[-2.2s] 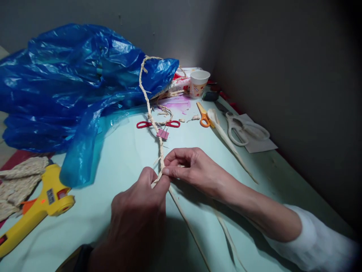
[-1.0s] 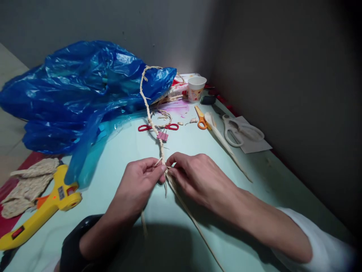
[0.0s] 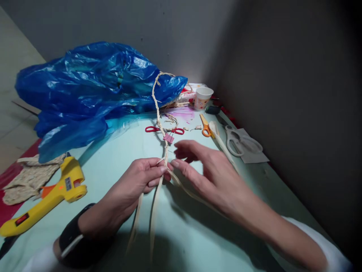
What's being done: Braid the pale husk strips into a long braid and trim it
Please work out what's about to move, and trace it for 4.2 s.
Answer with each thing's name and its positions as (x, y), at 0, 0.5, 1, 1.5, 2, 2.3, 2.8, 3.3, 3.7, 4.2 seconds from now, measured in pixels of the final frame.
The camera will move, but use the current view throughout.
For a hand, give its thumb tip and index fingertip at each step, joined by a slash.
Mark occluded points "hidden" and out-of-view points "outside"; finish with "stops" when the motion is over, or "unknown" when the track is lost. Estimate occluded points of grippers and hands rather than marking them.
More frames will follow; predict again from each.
left hand: (171, 168)/(170, 175) (171, 172)/(169, 168) (170, 172)/(166, 167) (170, 171)/(165, 167) (173, 167)/(168, 166) (172, 166)/(168, 166) (175, 169)/(170, 165) (172, 170)/(170, 166) (171, 166)/(171, 165) (176, 168)/(171, 158)
right hand: (171, 168)/(169, 168) (174, 170)/(165, 177) (170, 170)/(171, 185) (172, 172)/(168, 181) (179, 167)/(176, 172) (177, 168)/(178, 176) (176, 168)/(177, 177) (178, 165)/(176, 171) (176, 166)/(177, 172) (170, 174)/(171, 177)

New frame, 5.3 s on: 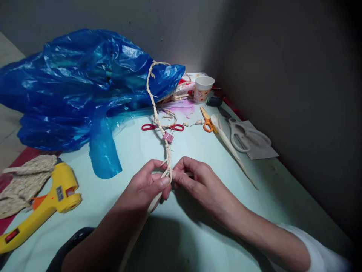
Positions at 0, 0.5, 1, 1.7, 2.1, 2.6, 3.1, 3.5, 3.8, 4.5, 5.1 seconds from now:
left hand: (175, 173)/(168, 171) (173, 176)/(170, 175) (167, 172)/(165, 191) (167, 173)/(170, 186) (167, 175)/(174, 179) (168, 176)/(175, 180) (166, 179)/(169, 191) (160, 180)/(165, 179) (168, 197)/(175, 187) (176, 180)/(176, 186) (172, 176)/(169, 189)
right hand: (173, 170)/(175, 181) (173, 168)/(174, 182) (171, 171)/(171, 183) (169, 171)/(172, 181) (169, 169)/(170, 178) (166, 173)/(168, 179) (167, 170)/(164, 180) (169, 170)/(167, 178) (167, 171)/(168, 180) (171, 170)/(171, 178) (176, 171)/(174, 180)

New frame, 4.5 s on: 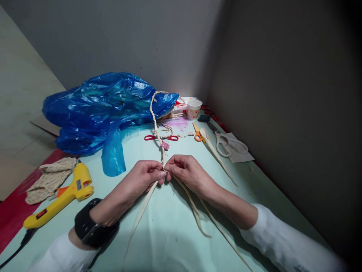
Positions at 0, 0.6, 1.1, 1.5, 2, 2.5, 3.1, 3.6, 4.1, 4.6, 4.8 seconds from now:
left hand: (169, 173)/(169, 179) (166, 171)/(163, 181) (168, 169)/(166, 181) (167, 171)/(165, 186) (168, 173)/(166, 181) (166, 174)/(170, 179) (163, 176)/(162, 174) (168, 181)/(167, 194) (162, 168)/(164, 175) (170, 175)/(168, 173) (168, 176)/(167, 173)
right hand: (165, 166)/(165, 173) (169, 168)/(168, 175) (173, 170)/(170, 176) (171, 182)/(170, 186) (164, 194)/(161, 192) (164, 173)/(165, 182) (166, 172)/(165, 185) (166, 171)/(170, 186) (165, 171)/(166, 183) (165, 171)/(165, 186) (169, 174)/(168, 185)

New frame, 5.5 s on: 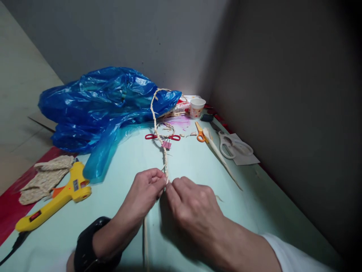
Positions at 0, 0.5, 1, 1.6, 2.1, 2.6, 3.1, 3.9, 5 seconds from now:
pale husk braid: (164, 148) (163, 149) (164, 153) (168, 155) (170, 156) (168, 154) (165, 154) (165, 156) (163, 154)
left hand: (170, 179)/(166, 185) (169, 182)/(164, 186) (172, 184)/(168, 189) (173, 189)/(171, 205) (169, 181)/(166, 188) (174, 183)/(169, 193) (168, 188)/(162, 195) (168, 191)/(164, 195) (165, 187)/(163, 199)
right hand: (176, 192)/(171, 196) (171, 178)/(170, 178) (169, 178)/(169, 185) (173, 183)/(170, 194) (168, 181)/(169, 191) (174, 183)/(171, 193) (172, 206)/(166, 204) (166, 183)/(170, 196) (165, 186)/(166, 199)

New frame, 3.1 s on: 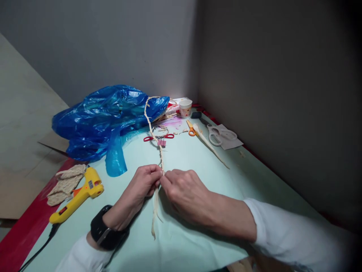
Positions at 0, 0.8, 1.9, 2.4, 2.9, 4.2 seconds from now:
left hand: (165, 174)/(161, 180) (165, 176)/(162, 179) (162, 171)/(161, 182) (165, 169)/(162, 169) (165, 171)/(161, 178) (165, 173)/(167, 178)
right hand: (170, 187)/(166, 187) (163, 170)/(168, 180) (162, 171)/(164, 181) (167, 173)/(169, 185) (175, 179)/(171, 180) (164, 171)/(167, 186)

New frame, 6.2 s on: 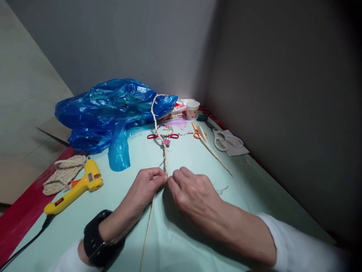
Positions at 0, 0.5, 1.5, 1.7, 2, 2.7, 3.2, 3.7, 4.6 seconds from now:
left hand: (170, 178)/(167, 185) (170, 177)/(168, 183) (177, 194)/(174, 207) (170, 179)/(162, 198) (172, 172)/(173, 175) (171, 176)/(166, 185) (171, 177)/(165, 185) (173, 180)/(175, 185) (165, 175)/(163, 183)
right hand: (177, 188)/(172, 189) (173, 169)/(169, 168) (168, 175)/(161, 179) (168, 174)/(163, 178) (168, 178)/(167, 193) (178, 177)/(176, 183) (169, 207)/(168, 206) (168, 177)/(176, 188) (168, 176)/(164, 185)

